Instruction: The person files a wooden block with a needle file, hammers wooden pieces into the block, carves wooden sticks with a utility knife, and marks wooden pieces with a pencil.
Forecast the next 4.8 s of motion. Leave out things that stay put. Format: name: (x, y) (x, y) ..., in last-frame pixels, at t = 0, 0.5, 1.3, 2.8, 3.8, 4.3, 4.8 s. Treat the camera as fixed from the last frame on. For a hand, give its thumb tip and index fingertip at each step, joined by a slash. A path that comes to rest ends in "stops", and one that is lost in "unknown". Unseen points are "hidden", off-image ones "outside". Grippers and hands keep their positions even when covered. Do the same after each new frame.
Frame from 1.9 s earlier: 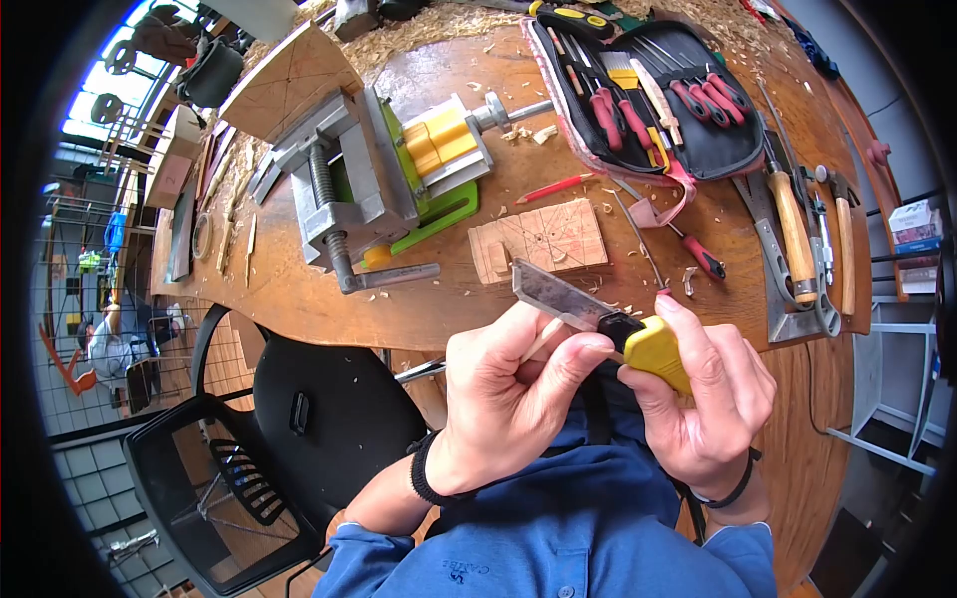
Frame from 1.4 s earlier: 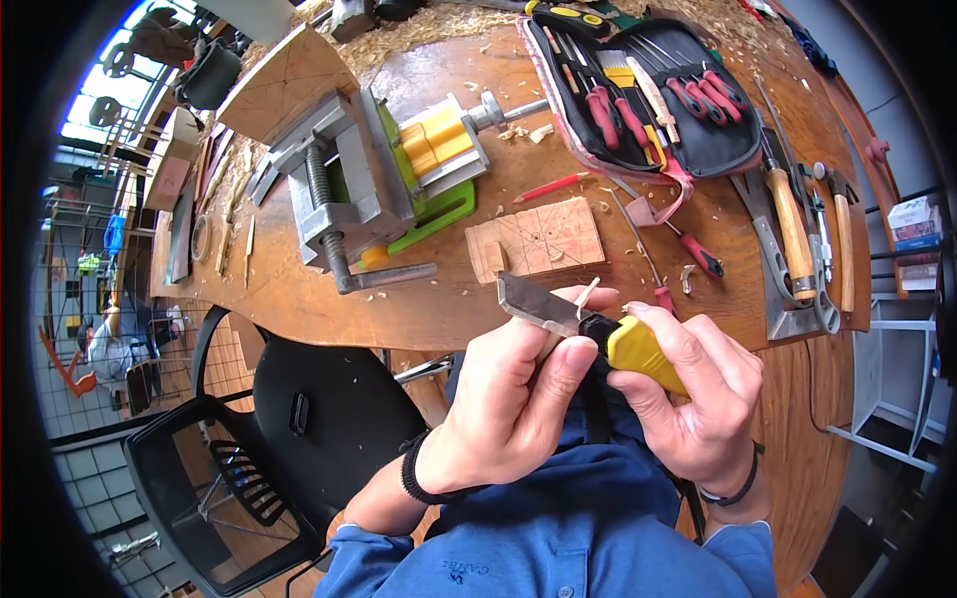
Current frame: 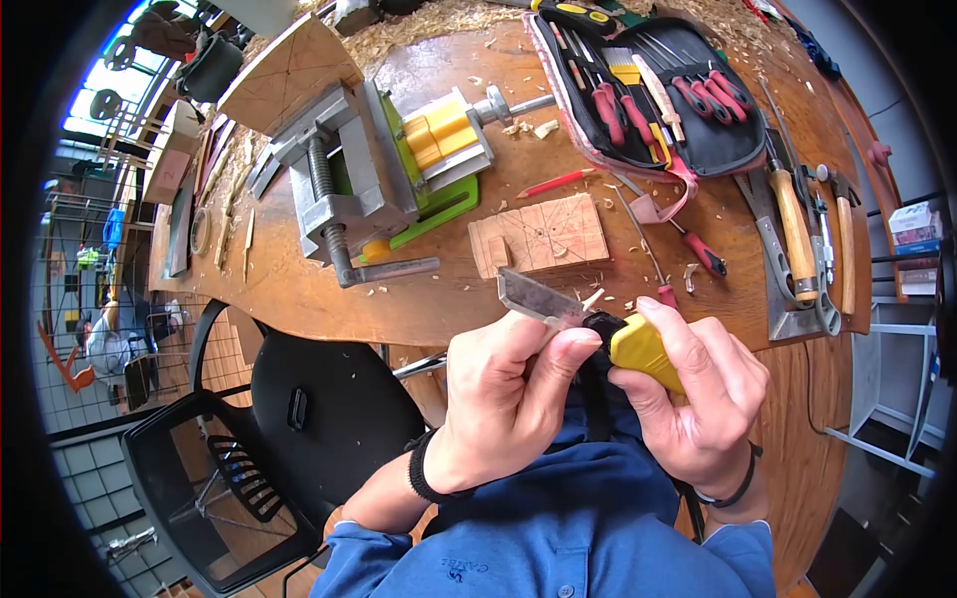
yellow utility knife: (619, 336) (620, 335) (619, 336) (753, 235) stops
thin carved wooden stick: (562, 323) (554, 328) (550, 333) (573, 326) (561, 210) (556, 218) (536, 228)
left hand: (591, 335)/(587, 321) (600, 333)/(599, 305) (583, 343)/(579, 327) (562, 322)/(577, 296) (569, 346)/(548, 347) (508, 298)/(475, 278) (502, 293)/(472, 242)
right hand: (607, 375)/(646, 297) (602, 377)/(644, 298) (604, 376)/(641, 299) (717, 303)/(713, 271) (568, 202)/(556, 188) (557, 213)/(538, 199) (545, 216)/(523, 215)

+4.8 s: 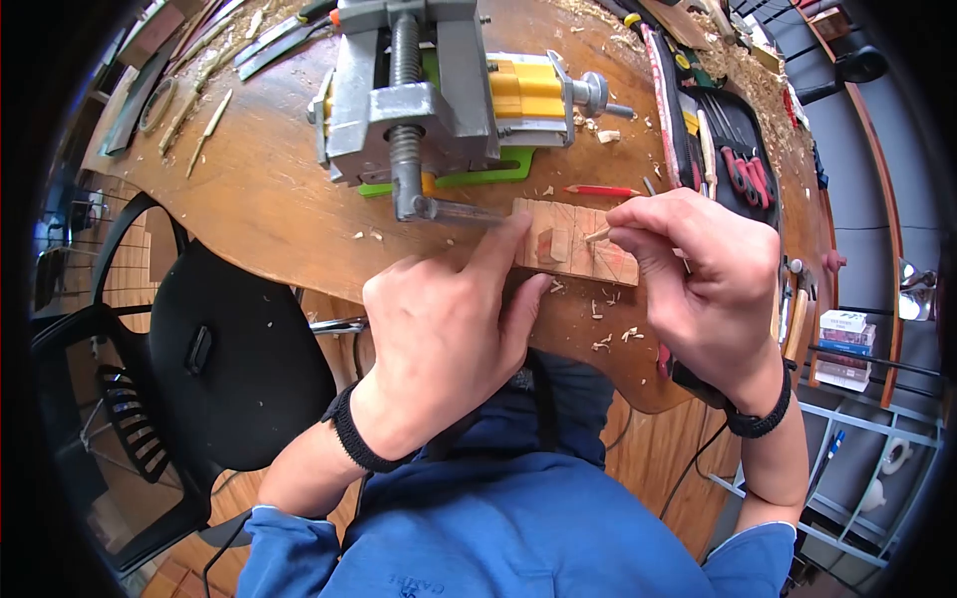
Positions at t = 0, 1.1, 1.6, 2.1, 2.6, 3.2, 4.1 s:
thin carved wooden stick: (604, 233) (609, 206) (586, 215) (592, 231) (597, 231) (624, 232) (624, 232)
pencil-marked wooden block with peg: (576, 242) (638, 279) (603, 257) (592, 242) (601, 246) (620, 247) (620, 247)
left hand: (528, 284)/(519, 220) (590, 339)/(562, 291) (559, 316)/(523, 240) (499, 280)/(515, 218) (567, 279)/(547, 221) (556, 287)/(553, 195) (589, 282)/(630, 198)
right hand: (636, 229)/(625, 221) (716, 330)/(709, 327) (711, 330)/(706, 325) (707, 330)/(704, 325) (704, 329)/(700, 324) (698, 329)/(694, 324) (693, 328)/(691, 322)

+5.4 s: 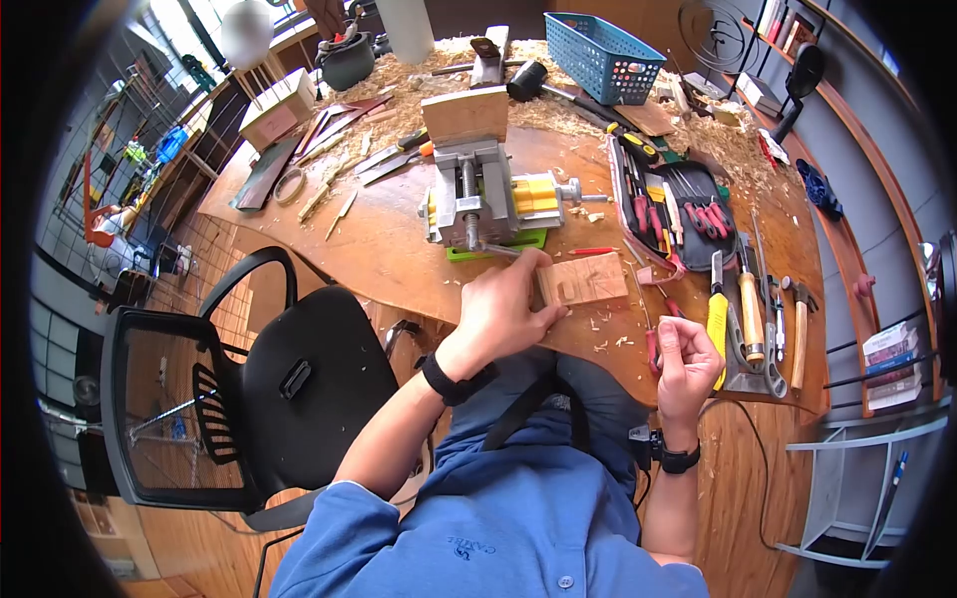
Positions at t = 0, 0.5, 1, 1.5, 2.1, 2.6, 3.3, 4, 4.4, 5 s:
thin carved wooden stick: (589, 280) (616, 321) (580, 263) stops
pencil-marked wooden block with peg: (582, 281) (599, 266) (575, 279) stops
thin carved wooden stick: (342, 212) (342, 212) (342, 212) (342, 212) (331, 196) (554, 264) (606, 312) (616, 318) (629, 351) (628, 354)
left hand: (554, 305)/(544, 260) (559, 310)/(564, 273) (546, 312)/(538, 272) (381, 236)/(376, 230) (329, 206)/(324, 198) (542, 301)/(563, 291) (593, 334)/(609, 330) (605, 351)/(611, 348) (604, 388)/(611, 375) (602, 385)/(606, 366)
right hand: (664, 321)/(661, 321) (662, 324)/(660, 322) (665, 323)/(662, 323) (668, 324)/(664, 323) (665, 324)/(662, 325) (660, 326)/(657, 325) (660, 323)/(658, 322) (634, 345)/(642, 334) (631, 346)/(648, 306) (654, 339)/(661, 323)

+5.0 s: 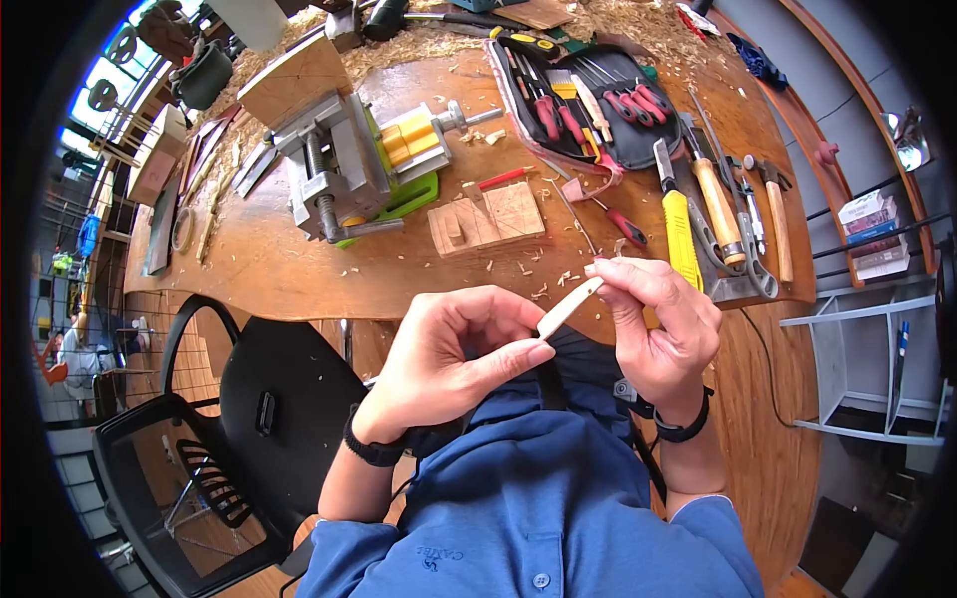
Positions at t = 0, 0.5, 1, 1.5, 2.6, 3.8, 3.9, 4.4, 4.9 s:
yellow utility knife: (676, 212) (676, 212) (676, 212) (676, 212) (690, 216) (559, 312) (561, 310) (562, 316) (558, 320)
thin carved wooden stick: (568, 306) (526, 323) (506, 261) (501, 262) (469, 243) (478, 268) (477, 268) (487, 265) (484, 264)
left hand: (544, 357)/(544, 329) (547, 342)/(562, 325) (508, 294)/(536, 299) (501, 298)/(530, 303) (473, 269)/(509, 275) (521, 325)/(520, 323) (518, 322)/(519, 318) (526, 324)/(525, 313) (527, 329)/(519, 313)
right hand: (597, 279)/(601, 259) (567, 317)/(563, 297) (611, 242)/(618, 219) (613, 250)/(618, 226) (689, 252)/(703, 197) (531, 335)/(543, 252) (530, 333)/(546, 253) (531, 341)/(547, 259) (528, 347)/(542, 263)

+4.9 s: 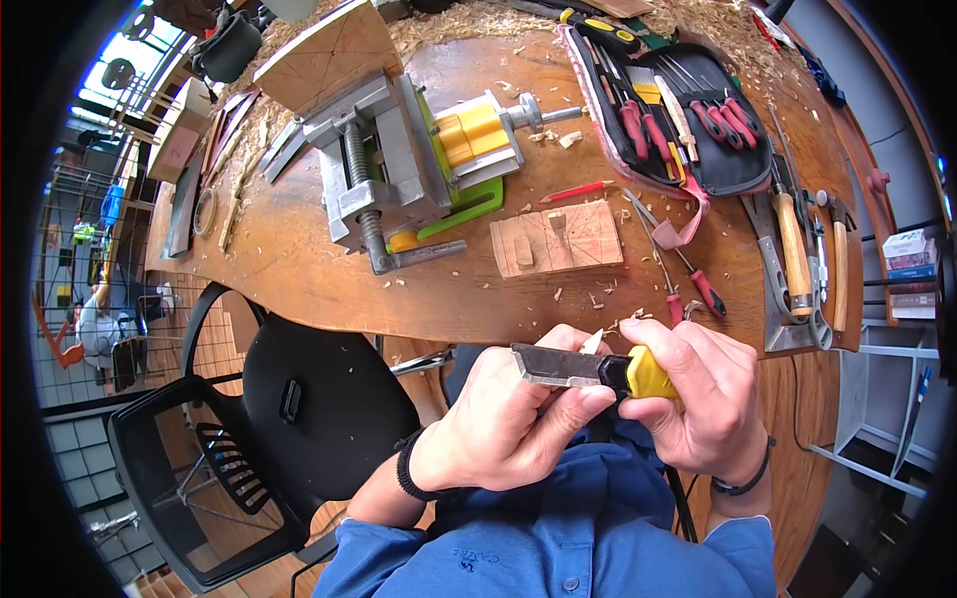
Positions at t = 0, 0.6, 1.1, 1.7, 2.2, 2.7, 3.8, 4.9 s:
yellow utility knife: (630, 371) (636, 365) (686, 338) (638, 359) (634, 369) (635, 374) (640, 372) (704, 328)
thin carved wooden stick: (586, 350) (588, 348) (583, 329) (591, 336) (592, 352) (602, 353) (607, 359) (599, 328)
left hand: (605, 394)/(599, 376) (601, 387)/(603, 382) (583, 354)/(602, 337) (579, 352)/(595, 350) (619, 406)/(618, 392) (624, 402)/(620, 386) (636, 398)/(620, 392) (634, 367)/(625, 287)
right hand: (602, 413)/(630, 319) (610, 397)/(642, 312) (647, 379)/(687, 288) (612, 395)/(643, 310) (611, 405)/(637, 321) (614, 410)/(636, 328) (625, 394)/(648, 321) (675, 359)/(704, 287)

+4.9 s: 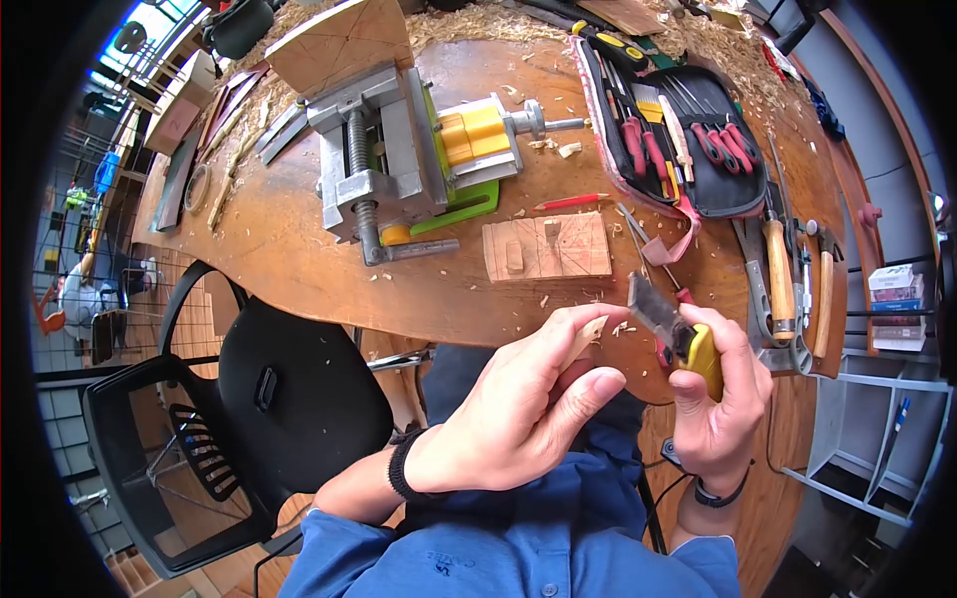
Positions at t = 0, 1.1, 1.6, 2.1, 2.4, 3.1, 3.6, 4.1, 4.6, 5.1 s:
yellow utility knife: (691, 344) (635, 381) (684, 344) (637, 375) (642, 375) (638, 392) (630, 382) (633, 383) stops
thin carved wooden stick: (586, 336) (589, 354) (577, 324) (589, 336) (558, 382) (592, 361) (592, 348) (601, 352) stops
left hand: (618, 377)/(614, 299) (622, 412)/(608, 388) (582, 342)/(607, 337) (568, 371)/(601, 365) (597, 424)/(614, 382) (613, 416)/(607, 398) (621, 383)/(584, 329) (623, 382)/(598, 335) (626, 390)/(607, 346) (619, 393)/(614, 382)
right hand: (659, 372)/(691, 304) (607, 419)/(641, 343) (664, 387)/(674, 304) (604, 416)/(646, 323) (608, 414)/(648, 321) (603, 435)/(637, 341) (591, 420)/(633, 327) (589, 420)/(637, 329) stops

